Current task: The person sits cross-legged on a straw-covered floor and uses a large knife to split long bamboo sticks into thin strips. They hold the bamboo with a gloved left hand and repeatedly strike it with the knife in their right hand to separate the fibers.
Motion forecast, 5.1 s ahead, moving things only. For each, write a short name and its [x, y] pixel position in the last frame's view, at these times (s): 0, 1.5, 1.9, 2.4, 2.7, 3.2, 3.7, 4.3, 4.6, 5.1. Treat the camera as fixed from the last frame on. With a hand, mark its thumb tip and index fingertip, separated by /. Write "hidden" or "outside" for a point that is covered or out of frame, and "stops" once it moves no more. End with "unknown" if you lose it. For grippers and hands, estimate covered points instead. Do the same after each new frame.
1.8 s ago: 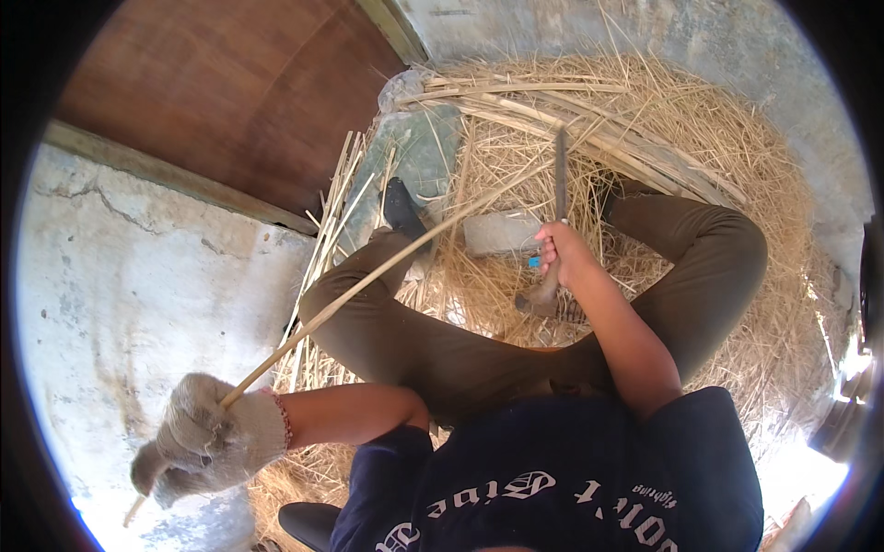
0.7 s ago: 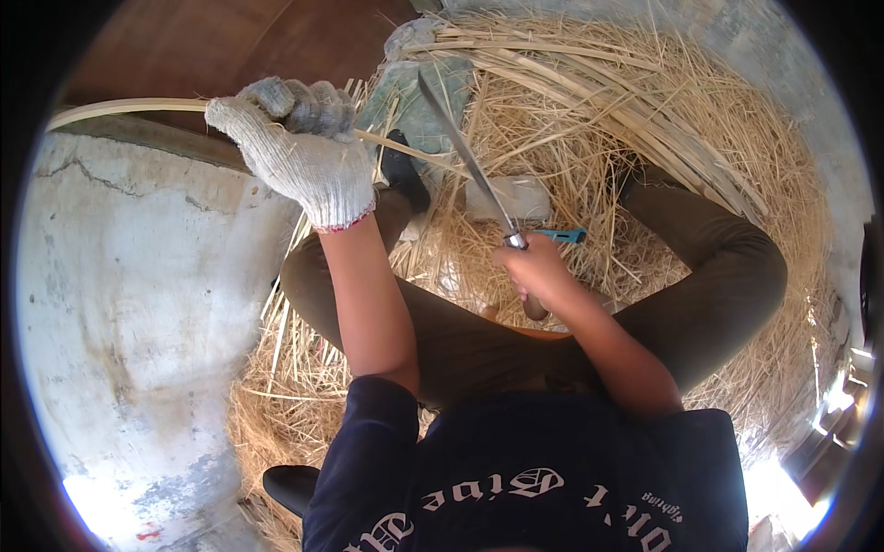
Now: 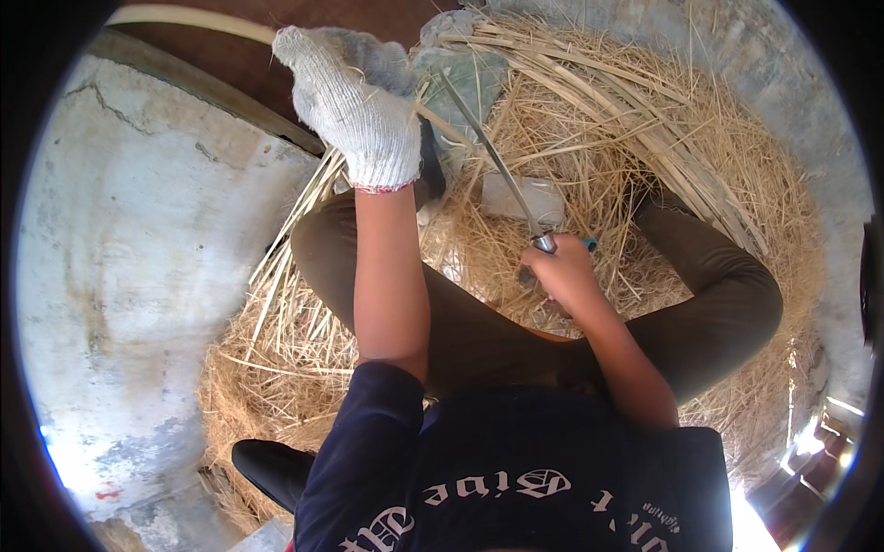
long thin bamboo strip: [424, 112] [446, 62] [450, 72] [450, 76] [447, 70] [426, 75] [426, 80] [342, 193] [305, 130] [442, 68]
large knife with wooden handle: [514, 190] [529, 210] [531, 208] [542, 204] [531, 213] [543, 195] [525, 213] [599, 210] [614, 194] [579, 218]
left hand: [274, 41]/[349, 56] outside outside outside/[389, 0] outside/[382, 8] outside/[358, 12] [270, 6]/[331, 29] [61, 399]/[107, 402] [56, 244]/[128, 242] [280, 5]/[370, 22]
right hand: [529, 256]/[539, 272] [529, 274]/[538, 291] [534, 272]/[541, 286] [540, 261]/[549, 273] [539, 268]/[547, 280] [545, 257]/[549, 267] [535, 265]/[544, 274] [577, 240]/[579, 251] [576, 231]/[584, 244] [553, 244]/[568, 252]

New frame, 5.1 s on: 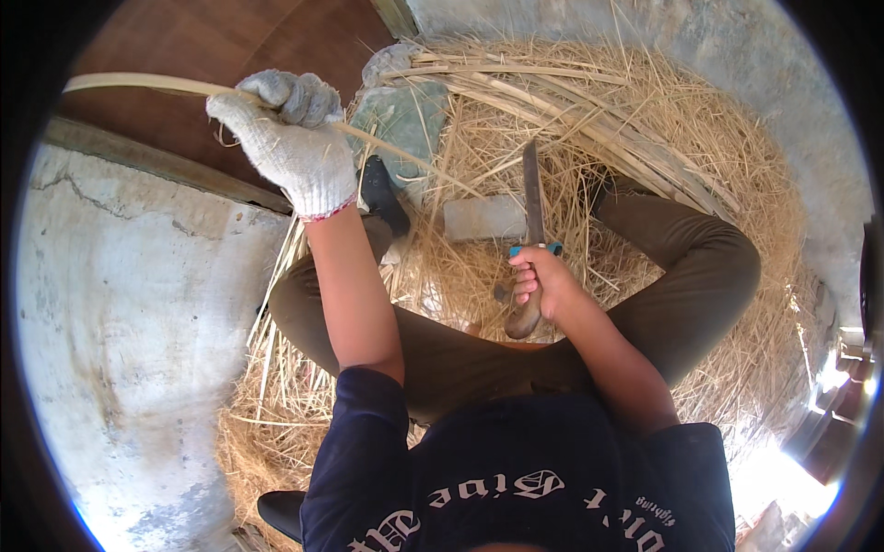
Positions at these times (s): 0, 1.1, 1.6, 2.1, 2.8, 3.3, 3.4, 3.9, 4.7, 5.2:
long thin bamboo strip: [351, 131] [372, 139] [380, 148] [384, 150] [389, 155] [343, 155] [345, 162] [336, 152] [264, 201] [235, 254]
large knife with wooden handle: [533, 228] [497, 218] [493, 209] [493, 224] [482, 231] [485, 219] [476, 250] [484, 236] [504, 210] [524, 214]
left hand: [204, 112]/[282, 105] [270, 66]/[300, 77] [278, 66]/[307, 72] [287, 52]/[316, 63] [285, 55]/[313, 66] [230, 95]/[258, 102] [229, 97]/[257, 103] [226, 112]/[255, 117] [91, 282]/[131, 285] [90, 389]/[120, 384]
right hand: [513, 259]/[529, 263] [503, 273]/[510, 285] [505, 270]/[515, 284] [502, 278]/[510, 292] [496, 282]/[505, 292] [498, 279]/[506, 291] [499, 292]/[507, 303] [501, 288]/[510, 300] [518, 256]/[523, 266] [511, 260]/[523, 267]

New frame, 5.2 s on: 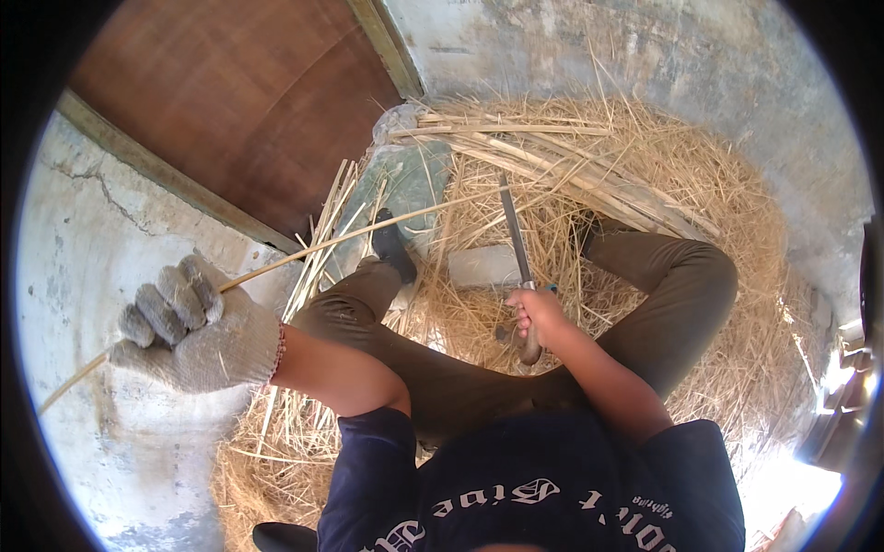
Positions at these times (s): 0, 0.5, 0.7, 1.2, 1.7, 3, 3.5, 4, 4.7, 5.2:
long thin bamboo strip: [283, 261] [281, 126] [390, 140] [383, 140] [294, 120] [261, 144] [266, 143] [269, 142] [279, 137] [270, 143]
large knife with wooden handle: [521, 257] [507, 246] [497, 247] [507, 241] [503, 250] [481, 255] [465, 275] [492, 261] [467, 284] [466, 277]
left hand: [116, 355]/[156, 351] [301, 117]/[330, 133] [373, 101]/[383, 100] [372, 104]/[364, 92] [316, 112]/[329, 116] [268, 140]/[300, 143] [275, 141]/[308, 147] stops
right hand: [511, 298]/[522, 304] [503, 307]/[517, 314] [495, 322]/[509, 336] [501, 313]/[512, 326] [491, 330]/[504, 345] [479, 320]/[495, 331] [487, 332]/[500, 341] [493, 318]/[505, 325] [484, 332]/[496, 340] [486, 329]/[498, 337]

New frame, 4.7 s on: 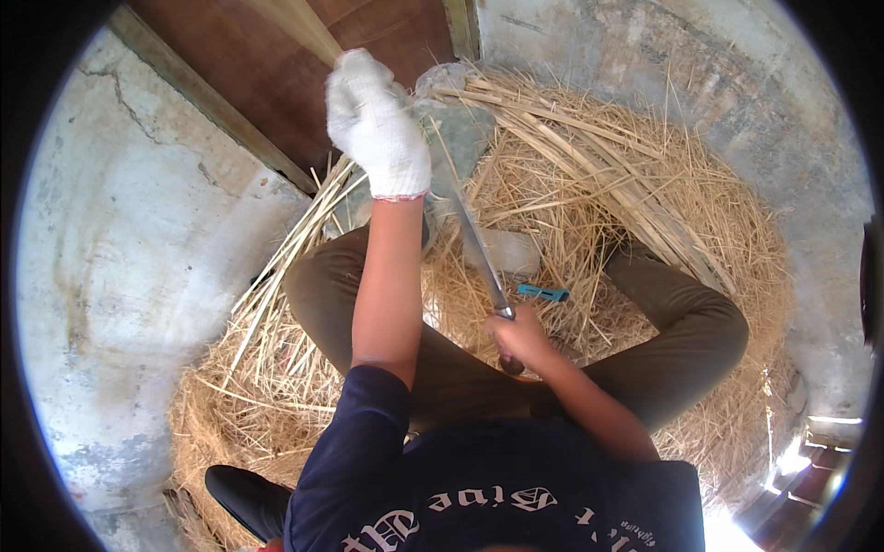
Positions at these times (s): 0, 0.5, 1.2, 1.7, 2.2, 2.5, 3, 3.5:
long thin bamboo strip: [331, 58] [319, 62] [323, 63] [328, 63] [412, 147] [411, 63] [329, 194] [238, 301]
large knife with wooden handle: [485, 268] [485, 260] [502, 254] [493, 254] [506, 265] [491, 268] [514, 250] [544, 225]
left hand: [332, 64]/[365, 81] [332, 63]/[362, 80] [337, 56]/[369, 79] [342, 61]/[377, 78] [299, 57]/[336, 73] [466, 28]/[450, 51] [88, 272]/[189, 261] [69, 418]/[117, 424]
right hand: [490, 322]/[500, 334] [492, 319]/[502, 331] [501, 304]/[508, 313] [499, 311]/[506, 324] [508, 303]/[515, 313] [500, 311]/[509, 321] [515, 296]/[519, 306] [542, 274]/[547, 286]

